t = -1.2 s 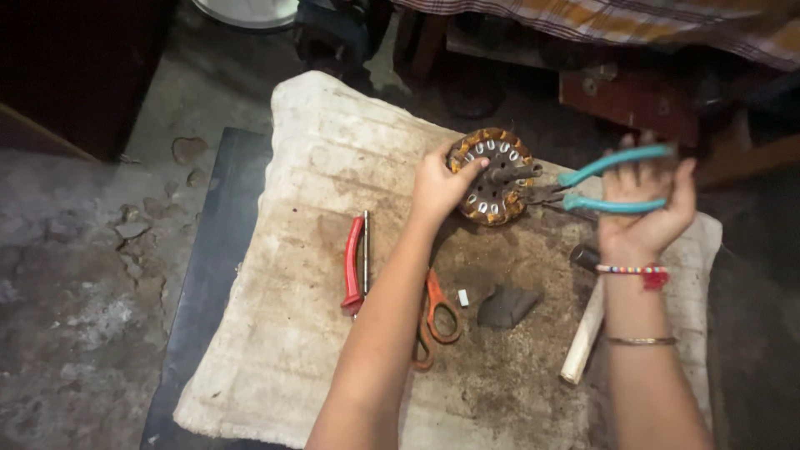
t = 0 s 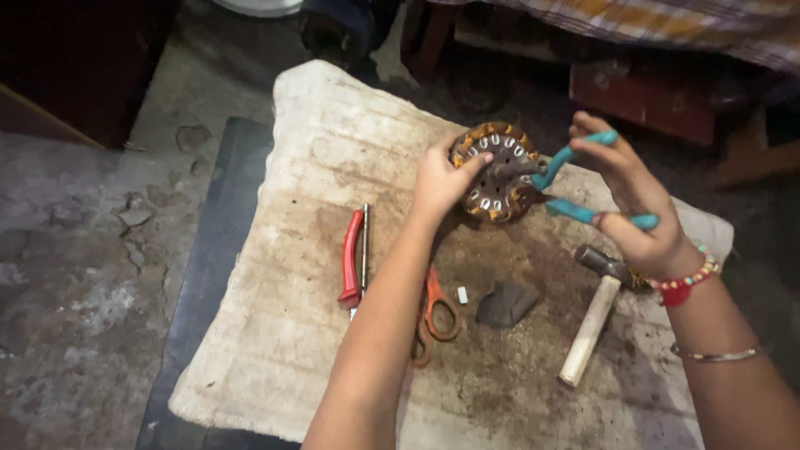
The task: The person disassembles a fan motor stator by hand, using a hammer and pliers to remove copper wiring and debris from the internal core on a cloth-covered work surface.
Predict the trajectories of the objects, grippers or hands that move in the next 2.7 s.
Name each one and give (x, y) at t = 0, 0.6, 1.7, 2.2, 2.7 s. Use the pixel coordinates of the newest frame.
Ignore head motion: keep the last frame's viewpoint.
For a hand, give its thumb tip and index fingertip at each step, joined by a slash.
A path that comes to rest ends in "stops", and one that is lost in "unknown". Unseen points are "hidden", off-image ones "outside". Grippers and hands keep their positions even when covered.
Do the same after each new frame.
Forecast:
teal-handled pliers: (565, 188) (574, 184) (562, 236) (575, 259) (575, 259)
left hand: (488, 156)/(471, 137) (489, 156)/(472, 140) (489, 160)/(466, 139) (503, 226)/(509, 192) (529, 202)/(515, 187)
right hand: (605, 222)/(580, 146) (642, 143)/(638, 152) (556, 207)/(549, 176) (536, 203)/(529, 181) (538, 194)/(531, 182)

